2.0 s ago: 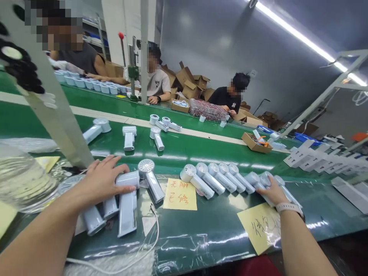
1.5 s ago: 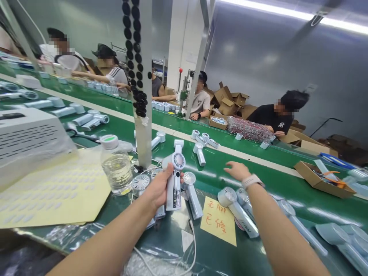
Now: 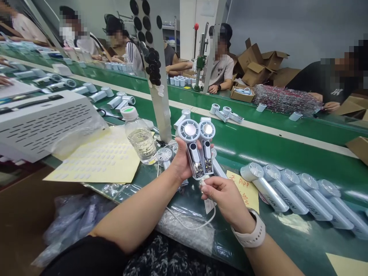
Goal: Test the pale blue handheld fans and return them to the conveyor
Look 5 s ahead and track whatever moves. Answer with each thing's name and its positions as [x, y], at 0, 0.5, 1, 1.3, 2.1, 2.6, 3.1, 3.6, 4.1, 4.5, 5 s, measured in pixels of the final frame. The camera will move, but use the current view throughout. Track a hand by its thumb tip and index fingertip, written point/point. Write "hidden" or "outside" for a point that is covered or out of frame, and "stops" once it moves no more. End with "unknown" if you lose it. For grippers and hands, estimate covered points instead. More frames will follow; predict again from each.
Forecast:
pale blue handheld fan: [192, 148] [188, 149] [191, 152] [189, 142] [202, 146] [212, 150] [208, 149] [210, 151] [208, 150] [209, 152] [217, 159]
pale blue handheld fan: [207, 147] [204, 145] [208, 147] [202, 141] [243, 159] [233, 161] [234, 162] [235, 164] [235, 163] [236, 163] [240, 169]
white charging cable: [198, 228] [197, 230] [198, 225] [207, 211] stops
left hand: [179, 135]/[199, 150] [172, 135]/[194, 150] [175, 143]/[199, 155] [180, 131]/[197, 143] [209, 155]/[210, 145] [219, 165]/[216, 154] [216, 162]/[215, 149] [218, 160]/[215, 153] [216, 158]/[211, 149] [219, 160]/[210, 150] [213, 155]/[212, 151]
right hand: [198, 186]/[201, 189] [201, 180]/[200, 192] [210, 174]/[209, 191] [219, 168]/[223, 184] [240, 163]/[236, 160] [231, 168]/[229, 162] [232, 168]/[229, 166] [236, 168]/[230, 168] [236, 166]/[232, 167] [236, 165]/[234, 166] [251, 161]/[236, 159]

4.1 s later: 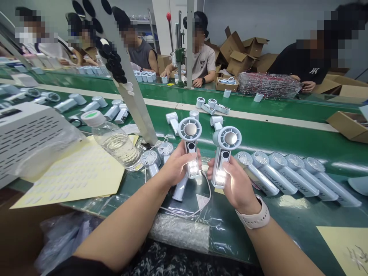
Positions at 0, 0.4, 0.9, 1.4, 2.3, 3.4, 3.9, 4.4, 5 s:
pale blue handheld fan: [191, 147] [194, 149] [200, 155] [197, 156] [206, 155] [143, 147] [157, 156] [199, 166] [246, 172]
pale blue handheld fan: [224, 156] [225, 155] [227, 161] [229, 166] [232, 160] hidden [297, 171] [203, 175] [255, 161]
left hand: [199, 154]/[195, 146] [203, 157]/[195, 147] [193, 152]/[195, 147] [196, 152]/[204, 155] [204, 164]/[207, 148] [137, 146]/[166, 144] [180, 158]/[179, 152] [205, 169]/[208, 147] [195, 155]/[192, 149]
right hand: [221, 160]/[218, 161] [221, 158]/[221, 159] [235, 153]/[220, 152] [236, 157]/[224, 165] [235, 153]/[229, 146] [325, 204]/[286, 195] [261, 171]/[257, 151] [198, 181]/[209, 149] [245, 185]/[256, 147]

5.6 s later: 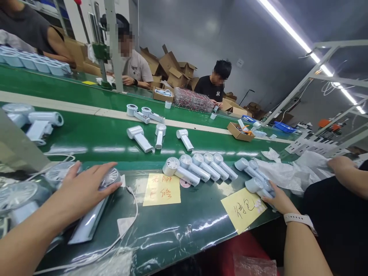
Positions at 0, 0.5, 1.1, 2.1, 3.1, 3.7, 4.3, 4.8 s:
pale blue handheld fan: [260, 190] [223, 190] [223, 190] hidden hidden hidden hidden hidden
pale blue handheld fan: [160, 136] [160, 136] [151, 135] [58, 172] [25, 183] [44, 191] [36, 190] [21, 196]
pale blue handheld fan: [185, 139] [185, 139] [185, 139] [148, 145] [69, 168] [91, 174] [81, 172] [75, 172]
white charging cable: [124, 234] [124, 234] [124, 234] [124, 234] outside outside outside outside
left hand: [117, 179]/[115, 166] [115, 184]/[117, 170] [116, 180]/[120, 166] [77, 167]/[85, 162] outside/[71, 171] outside/[83, 185] outside/[76, 183] outside/[75, 188]
right hand: [262, 195]/[268, 180] [206, 149]/[206, 147] [150, 140]/[154, 140] [137, 158]/[140, 153] [70, 245]/[88, 234] [69, 243]/[97, 240] [79, 227]/[92, 238] [95, 209]/[107, 224]

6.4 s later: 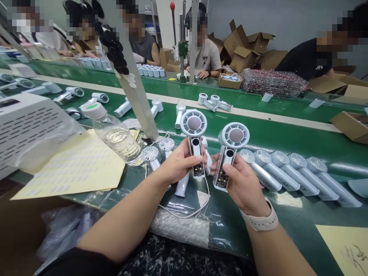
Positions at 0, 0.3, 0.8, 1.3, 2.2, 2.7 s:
pale blue handheld fan: [195, 143] [198, 146] [193, 145] [193, 152] [198, 154] [200, 154]
pale blue handheld fan: [229, 154] [229, 156] [223, 158] [222, 166] [226, 164] [233, 166]
left hand: [205, 159]/[202, 145] [206, 162]/[206, 146] [203, 155]/[200, 144] [199, 156]/[200, 150] [196, 148]/[197, 147] [207, 161]/[208, 157]
right hand: [223, 162]/[219, 158] [223, 161]/[219, 157] [219, 162]/[216, 161] [216, 166]/[210, 161] [236, 153]/[218, 152] [238, 157]/[228, 167]

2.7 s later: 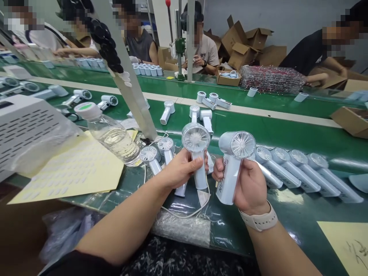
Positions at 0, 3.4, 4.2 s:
pale blue handheld fan: [198, 153] [365, 171] hidden
pale blue handheld fan: [232, 165] outside hidden
pale blue handheld fan: [194, 115] [194, 115] [205, 119]
left hand: [205, 160]/[207, 156] [194, 156]/[185, 146] [193, 158]/[194, 143]
right hand: [237, 155]/[227, 166] [359, 173]/outside [212, 127]/[215, 125]

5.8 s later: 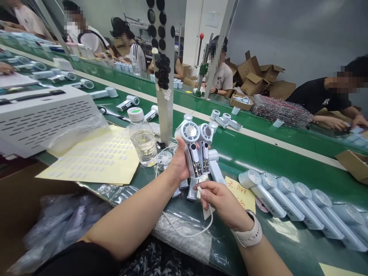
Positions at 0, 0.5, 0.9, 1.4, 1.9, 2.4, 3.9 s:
pale blue handheld fan: [191, 149] [192, 151] [198, 150] [197, 153] [187, 149] [192, 148] [211, 152]
pale blue handheld fan: [205, 148] [204, 149] [206, 149] [206, 152] [197, 148] [202, 146] [242, 162]
white charging cable: [197, 235] [194, 224] [196, 226] [197, 230] [193, 233] [200, 221] [204, 217]
left hand: [177, 135]/[198, 149] [175, 136]/[198, 152] [185, 144]/[200, 156] [180, 141]/[200, 156] [171, 134]/[193, 151] [175, 137]/[197, 153] [209, 149]/[214, 150]
right hand: [196, 188]/[195, 192] [201, 183]/[198, 192] [204, 178]/[200, 191] [201, 183]/[196, 194] [198, 190]/[195, 202] [210, 176]/[207, 193] [237, 170]/[237, 164]

